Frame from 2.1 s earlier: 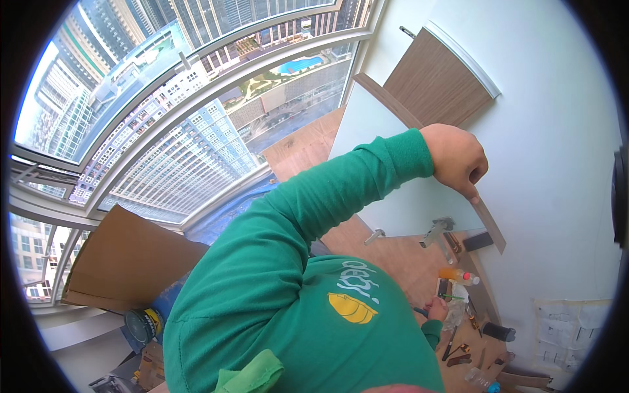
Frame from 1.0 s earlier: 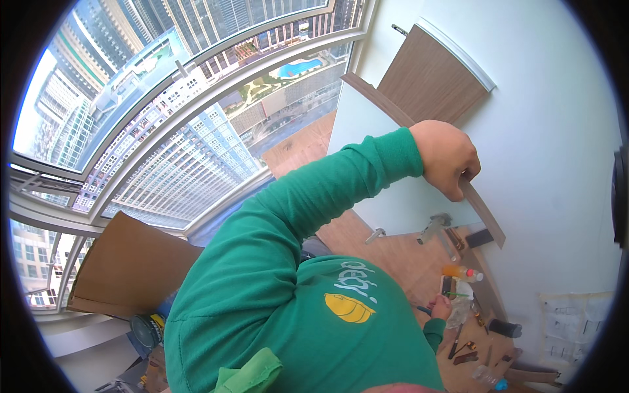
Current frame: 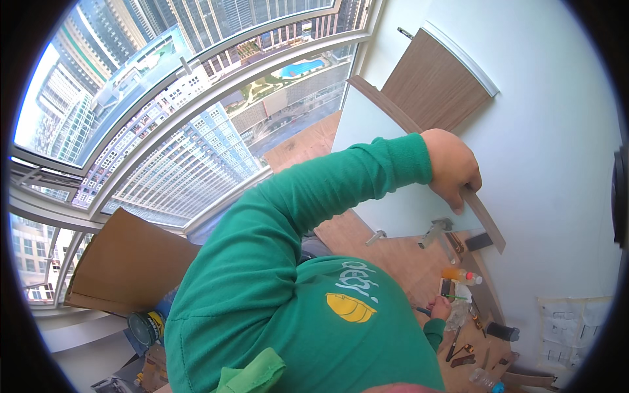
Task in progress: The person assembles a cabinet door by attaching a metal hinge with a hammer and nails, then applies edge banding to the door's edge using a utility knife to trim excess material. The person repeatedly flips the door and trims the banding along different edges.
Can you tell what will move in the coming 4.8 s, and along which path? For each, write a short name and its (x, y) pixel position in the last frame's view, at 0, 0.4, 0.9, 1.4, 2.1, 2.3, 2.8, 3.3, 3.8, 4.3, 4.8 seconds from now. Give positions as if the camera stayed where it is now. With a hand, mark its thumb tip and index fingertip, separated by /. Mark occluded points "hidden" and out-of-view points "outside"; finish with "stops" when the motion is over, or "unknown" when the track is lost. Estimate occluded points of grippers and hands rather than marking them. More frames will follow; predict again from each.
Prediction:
white and wood-grain cabinet door with hinges: (393, 195) (395, 194) (392, 193) (395, 198) (398, 201) (408, 198) (418, 207) (418, 207) (419, 209) (420, 211) (428, 212)
steel claw hammer: (426, 311) (424, 312) (415, 314) (402, 311) (399, 294) (396, 294) (443, 314) hidden hidden hidden hidden
left hand: (457, 208)/(458, 192) (458, 209)/(455, 193) (454, 205)/(453, 189) (468, 214)/(464, 192) (465, 212)/(464, 191) (466, 210)/(465, 188) (472, 218)/(468, 199) (470, 218)/(471, 205) (472, 217)/(471, 205) (473, 217)/(472, 206) (473, 213)/(488, 200)
right hand: (438, 295)/(435, 297) (437, 295)/(434, 297) (426, 309)/(425, 309) (384, 333)/(385, 333) (388, 304)/(391, 305) (396, 296)/(398, 298) (496, 224)/(479, 234) (489, 220)/(474, 237) (490, 221)/(474, 234) (488, 221)/(474, 233) (422, 261)/(412, 270)

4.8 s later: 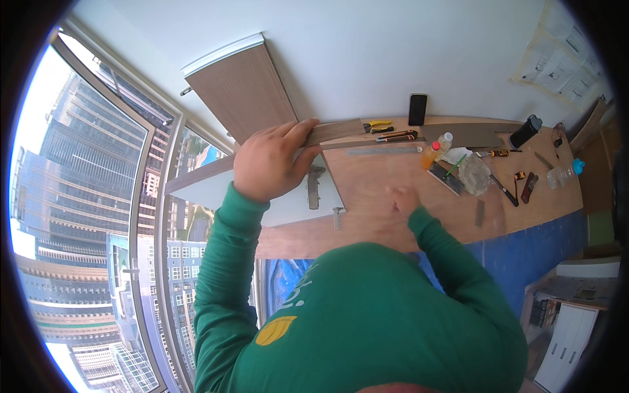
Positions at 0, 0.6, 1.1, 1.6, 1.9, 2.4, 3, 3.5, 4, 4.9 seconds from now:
white and wood-grain cabinet door with hinges: (280, 199) (305, 195) (305, 202) (281, 192) (265, 190) (244, 195) (221, 196) (215, 197) (211, 199) (205, 201)
steel claw hammer: hidden (402, 217) (401, 213) (419, 183) (469, 143) (392, 134) (430, 160) (411, 159) (412, 156) (392, 170)
left hand: (316, 147)/(313, 122) (306, 141)/(308, 112) (298, 151)/(316, 132) (235, 170)/(242, 152) (210, 176)/(206, 158) (188, 201)/(184, 181) (199, 200)/(194, 185) stops
right hand: (386, 188)/(391, 201) (413, 235)/(417, 230) (399, 225)/(404, 225) (418, 178)/(414, 186) (464, 152)/(452, 145) (376, 169)/(374, 132) (374, 207)/(387, 166) (368, 190)/(373, 150) (365, 182)/(376, 146) (327, 214)/(330, 172)

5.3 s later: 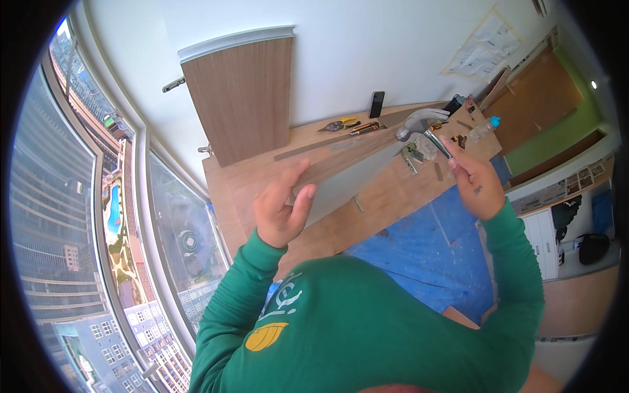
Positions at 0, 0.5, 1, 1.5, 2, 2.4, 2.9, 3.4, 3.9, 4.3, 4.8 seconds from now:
white and wood-grain cabinet door with hinges: (339, 185) (337, 189) (341, 186) (347, 186) (347, 184) (347, 182) (347, 183) (351, 181) (361, 180) (359, 189) (364, 178)
steel claw hammer: (437, 143) (411, 153) (397, 160) (359, 180) (365, 169) (350, 159) (354, 156) (368, 146) (317, 195) (349, 174) (417, 139)
left hand: (311, 187)/(302, 165) (316, 188)/(301, 165) (324, 192)/(314, 170) (329, 194)/(320, 178) (330, 194)/(319, 169) (331, 194)/(321, 178) (329, 193)/(321, 178) (329, 196)/(319, 180) (334, 210)/(318, 196) (334, 214)/(323, 193) (328, 208)/(318, 189)
right hand: (455, 161)/(445, 137) (436, 175)/(419, 145) (423, 178)/(404, 149) (393, 190)/(362, 159) (398, 184)/(362, 156) (390, 174)/(350, 147) (394, 171)/(358, 139) (386, 173)/(390, 184) (344, 208)/(358, 208) (369, 196)/(384, 196) (427, 156)/(436, 165)

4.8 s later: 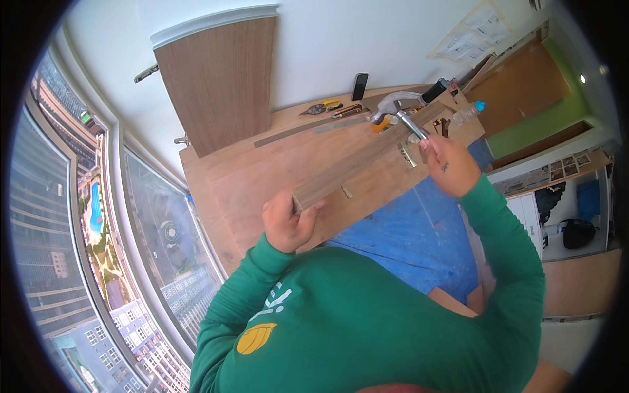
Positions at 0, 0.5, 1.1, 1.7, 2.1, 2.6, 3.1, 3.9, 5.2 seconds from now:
white and wood-grain cabinet door with hinges: (359, 169) (358, 165) (347, 172) (342, 178) (344, 168) (339, 169) (344, 178) (343, 174) (347, 161)
steel claw hammer: (413, 127) (428, 110) (432, 111) (368, 146) (311, 170) (403, 125) (395, 175) (378, 157) (414, 203)
left hand: (320, 201)/(309, 182) (320, 202)/(305, 189) (311, 191)/(298, 179) (314, 192)/(297, 190) (317, 189)/(299, 184) (320, 186)/(301, 169) (322, 185)/(303, 170) (323, 185)/(304, 168) (299, 173)/(268, 166)
right hand: (423, 144)/(431, 154) (439, 122)/(443, 132) (445, 130)/(441, 143) (385, 174)/(393, 193) (329, 208)/(340, 230) (396, 186)/(395, 207) (395, 215)/(407, 222) (390, 197)/(408, 205) (408, 201)/(407, 203)

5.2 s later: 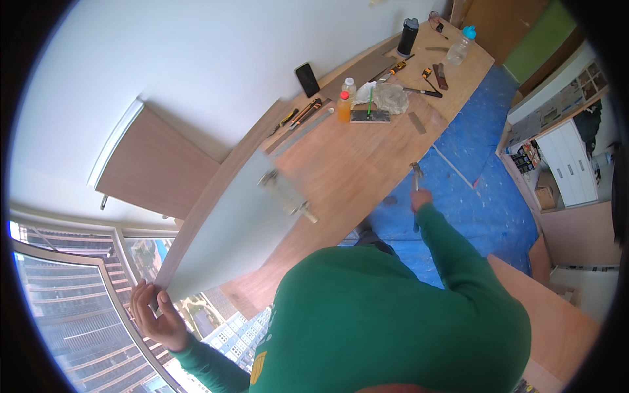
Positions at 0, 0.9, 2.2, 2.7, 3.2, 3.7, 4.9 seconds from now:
white and wood-grain cabinet door with hinges: (236, 231) (236, 217) (221, 197) (187, 158) (172, 96) (201, 113) (264, 232)
steel claw hammer: (417, 192) (427, 118) stops
left hand: (159, 291)/(150, 285) (196, 221)/(174, 228) (197, 247)/(203, 249) (175, 264)/(174, 257) (172, 282)/(161, 263) (94, 244)/(123, 233) (241, 271)/(247, 271)
right hand: (412, 190)/(411, 192) (420, 131)/(424, 123) (267, 156)/(263, 156) (283, 107)/(271, 107) (339, 63)/(306, 55) outside (299, 160)/(304, 174)

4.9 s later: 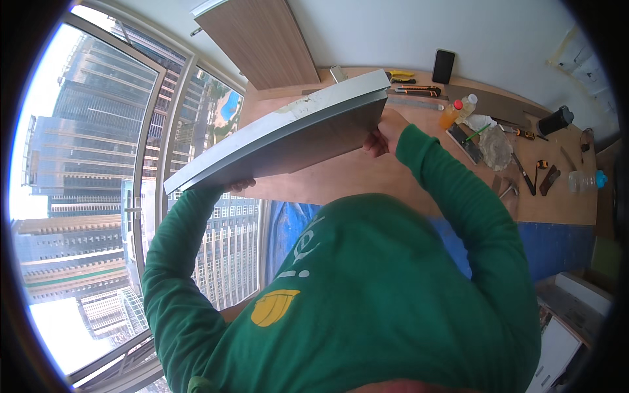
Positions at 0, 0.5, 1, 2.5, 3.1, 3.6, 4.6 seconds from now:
white and wood-grain cabinet door with hinges: (290, 142) (282, 136) (279, 129) (299, 103) (290, 98) (307, 122) (311, 122)
orange and black utility knife: (418, 90) (418, 90) (418, 90) (418, 90) (418, 90) (408, 91) (395, 124)
left hand: (250, 155)/(256, 159) (245, 144)/(250, 148) (191, 87)/(197, 91) (347, 72)/(363, 57) (335, 84)/(371, 83) (358, 95)/(382, 94) (354, 94)/(382, 91)
right hand: (365, 114)/(359, 128) (357, 109)/(349, 124) (356, 103)/(346, 121) (413, 180)/(416, 182) (420, 102)/(425, 95) (421, 100)/(422, 90) (391, 104)/(387, 107)

